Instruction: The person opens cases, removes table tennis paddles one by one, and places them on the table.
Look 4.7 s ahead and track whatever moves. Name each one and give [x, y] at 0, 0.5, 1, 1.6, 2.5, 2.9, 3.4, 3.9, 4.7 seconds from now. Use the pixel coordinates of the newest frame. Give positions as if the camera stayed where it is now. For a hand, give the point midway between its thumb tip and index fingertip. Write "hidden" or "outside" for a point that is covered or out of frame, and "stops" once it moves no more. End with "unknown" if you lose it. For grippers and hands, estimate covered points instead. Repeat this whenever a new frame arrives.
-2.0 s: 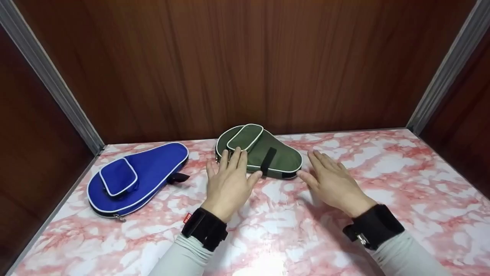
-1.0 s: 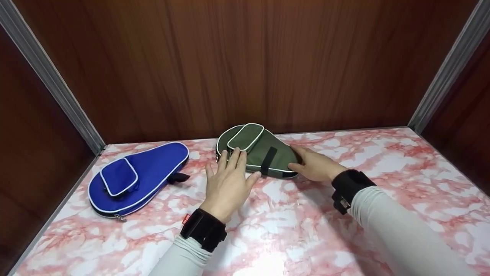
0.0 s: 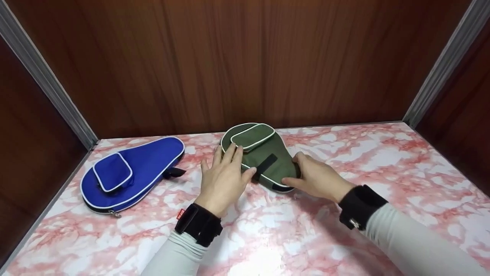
green paddle case: [257, 153] [264, 161] [269, 165] [267, 166] [274, 183] [275, 192] [275, 193] [270, 195] [268, 198]
left hand: [252, 154] [255, 158] [263, 166] [264, 172] [260, 176] [259, 174] [261, 174] [278, 173] [284, 186]
right hand: [292, 171] [287, 191] [282, 195] [285, 152] [300, 184] [301, 201] [295, 179] [290, 182] [304, 177]

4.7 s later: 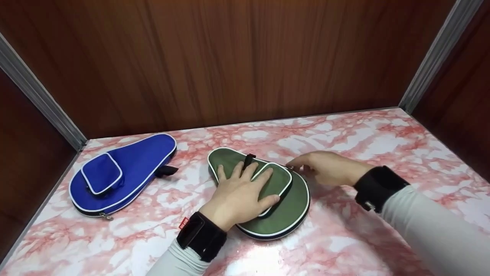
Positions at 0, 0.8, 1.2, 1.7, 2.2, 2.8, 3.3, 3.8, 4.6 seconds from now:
left hand: [279, 179] [280, 185] [281, 189] stops
right hand: [300, 169] [312, 181] [315, 179] [318, 183] [321, 191] [321, 199] [316, 204] [326, 179] [325, 177]

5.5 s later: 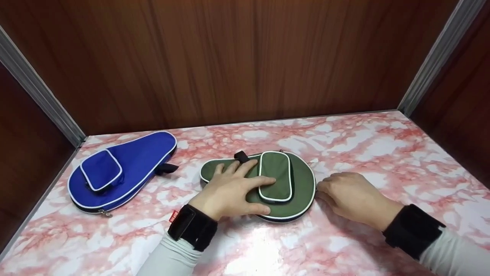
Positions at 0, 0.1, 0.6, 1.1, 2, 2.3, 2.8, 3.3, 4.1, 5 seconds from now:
right hand: [322, 196] [322, 197] [327, 190] [326, 175] [329, 188] [326, 194] [322, 194] [319, 166] [315, 175] [315, 183]

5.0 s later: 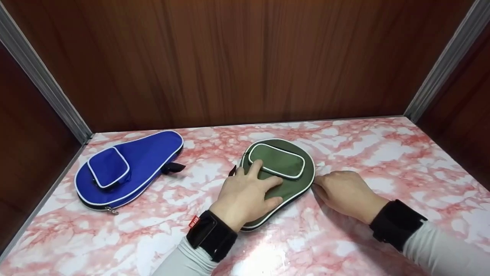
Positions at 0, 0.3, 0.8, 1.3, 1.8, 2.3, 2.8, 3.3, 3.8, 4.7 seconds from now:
green paddle case: [272, 179] [272, 178] [272, 179] [271, 179] [269, 182] [267, 182] [266, 182] [266, 182] [266, 181] [261, 180]
left hand: [285, 186] [285, 186] [285, 186] [285, 186] [283, 190] [286, 196] stops
right hand: [322, 186] [319, 189] [315, 194] [311, 198] [311, 187] [307, 182] [306, 187] [304, 196] [303, 205] [303, 195]

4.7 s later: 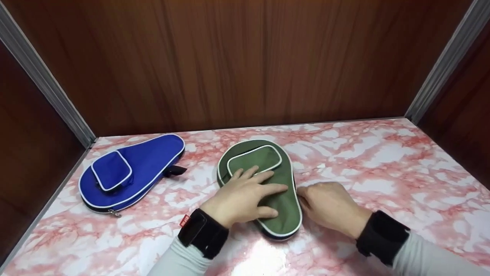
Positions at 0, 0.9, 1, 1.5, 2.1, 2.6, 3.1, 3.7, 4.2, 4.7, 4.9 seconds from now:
right hand: [303, 197] [312, 202] [313, 204] [316, 214] [314, 223] [317, 208] [322, 207] [315, 229] [299, 231] [302, 230] [312, 215]

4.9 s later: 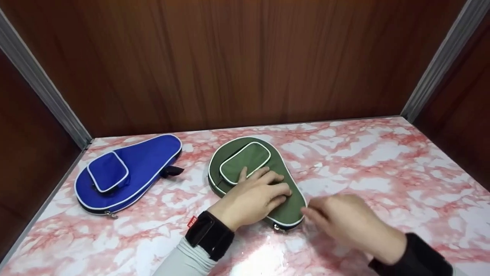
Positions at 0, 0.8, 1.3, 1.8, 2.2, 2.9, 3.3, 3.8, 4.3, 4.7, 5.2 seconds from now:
green paddle case: [254, 179] [249, 185] [258, 172] [261, 171] [263, 168] [270, 175] [264, 179] [261, 180] stops
left hand: [291, 194] [281, 196] [277, 174] [279, 166] [273, 162] [271, 167] [243, 179] [231, 185] [225, 190] stops
right hand: [310, 213] [310, 171] [305, 170] [305, 169] [306, 169] [296, 177] [294, 181] [294, 186] [305, 185] [308, 185] [314, 182]

